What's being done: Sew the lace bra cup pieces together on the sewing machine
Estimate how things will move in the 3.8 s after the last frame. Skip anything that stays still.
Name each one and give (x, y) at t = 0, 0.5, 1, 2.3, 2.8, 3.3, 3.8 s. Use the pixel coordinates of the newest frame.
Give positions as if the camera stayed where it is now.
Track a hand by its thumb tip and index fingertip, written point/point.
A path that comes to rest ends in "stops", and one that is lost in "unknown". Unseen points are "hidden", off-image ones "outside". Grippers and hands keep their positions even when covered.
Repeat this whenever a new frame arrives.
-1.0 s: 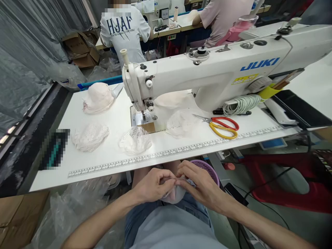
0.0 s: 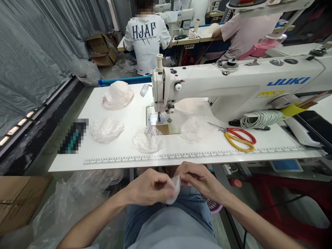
sheer white mesh cup lining: (174, 190) (173, 191) (156, 193) (143, 156) (141, 156) (150, 141) (156, 136)
pale lace bra cup piece: (149, 140) (149, 140) (149, 140) (149, 140) (149, 140) (149, 140) (157, 132)
left hand: (173, 191)/(174, 196) (177, 179)/(175, 174) (153, 167)/(158, 167) (143, 137)/(143, 143) (137, 140)/(137, 147) (152, 128)/(151, 129) (159, 122)/(157, 122)
right hand: (182, 174)/(181, 183) (186, 170)/(193, 183) (165, 168)/(166, 174) (157, 153)/(158, 147) (155, 160)/(156, 152) (167, 141)/(166, 138) (166, 152)/(162, 135)

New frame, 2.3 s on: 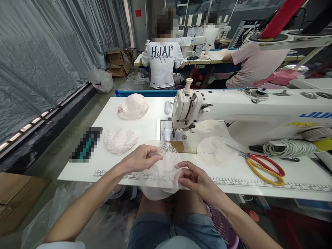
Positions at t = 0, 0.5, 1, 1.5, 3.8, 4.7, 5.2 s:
sheer white mesh cup lining: (161, 178) (160, 178) (164, 159) (171, 154) hidden (175, 154) (170, 155)
pale lace bra cup piece: (166, 154) (166, 154) (166, 154) (173, 149) hidden (176, 151) (171, 152)
left hand: (162, 157)/(161, 162) (158, 159)/(156, 167) (167, 144)/(166, 144) (175, 139)/(172, 138) unknown
right hand: (178, 177)/(176, 168) (176, 185)/(176, 174) (184, 162)/(182, 157) (183, 174)/(179, 153) unknown

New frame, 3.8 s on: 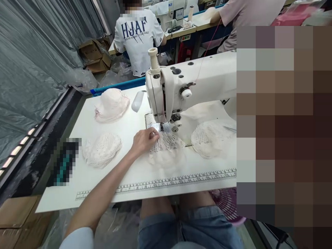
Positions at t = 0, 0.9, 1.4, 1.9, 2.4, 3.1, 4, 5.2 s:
sheer white mesh cup lining: hidden (166, 152) (159, 156) (160, 154) (160, 154) (164, 153) (163, 154) (165, 144)
pale lace bra cup piece: hidden (165, 149) (155, 152) (155, 149) (156, 148) (159, 144) (157, 146) (159, 137)

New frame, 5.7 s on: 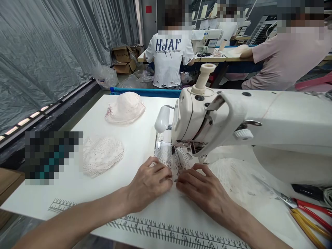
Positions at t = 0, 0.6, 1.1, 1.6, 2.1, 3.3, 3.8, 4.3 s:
sheer white mesh cup lining: (174, 172) (173, 173) (173, 172) (170, 150) (169, 145) (156, 147) (152, 196) outside
pale lace bra cup piece: (174, 167) (173, 168) (173, 167) (170, 149) (169, 144) (159, 146) (155, 189) outside
left hand: (167, 176)/(170, 183) (169, 180)/(173, 181) (168, 184)/(173, 185) (174, 169)/(174, 167) (173, 162)/(173, 159) (171, 179)/(167, 161) (159, 167)/(155, 164) outside
right hand: (186, 182)/(178, 187) (185, 187)/(178, 192) (184, 188)/(175, 189) (181, 176)/(177, 159) (180, 173)/(175, 156) (186, 170)/(186, 163) (165, 176)/(168, 174) outside

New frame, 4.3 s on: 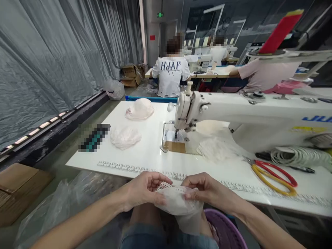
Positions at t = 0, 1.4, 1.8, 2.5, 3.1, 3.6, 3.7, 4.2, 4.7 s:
sheer white mesh cup lining: (181, 204) (181, 235) (178, 230) (169, 230) (174, 227) (175, 234) (175, 233) (178, 228) (178, 231)
pale lace bra cup piece: (175, 196) (181, 230) (177, 224) (170, 224) (175, 224) (175, 230) (176, 229) (177, 224) (180, 228)
left hand: (172, 205)/(172, 183) (180, 239)/(176, 225) (178, 239)/(176, 227) (170, 222)/(164, 226) (174, 220)/(171, 224) (176, 217)/(174, 224) (177, 217)/(176, 224) (179, 227)/(176, 226) (176, 227)/(169, 223)
right hand: (183, 196)/(181, 197) (186, 238)/(188, 241) (182, 227)/(188, 238) (180, 231)/(181, 237) (185, 237)/(181, 231) (194, 248)/(186, 236) (187, 243)/(184, 233) (180, 226)/(184, 230) (198, 246)/(192, 243)

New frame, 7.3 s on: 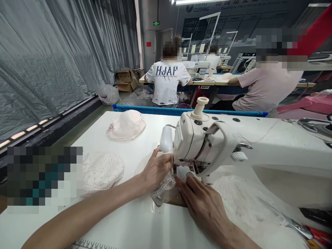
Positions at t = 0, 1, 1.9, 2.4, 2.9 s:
sheer white mesh cup lining: (161, 183) (153, 166) outside hidden hidden
pale lace bra cup piece: (164, 185) (160, 163) outside hidden outside
left hand: (166, 163)/(168, 173) (167, 181)/(170, 185) outside unknown
right hand: (187, 186)/(176, 177) (183, 188)/(179, 181) outside unknown

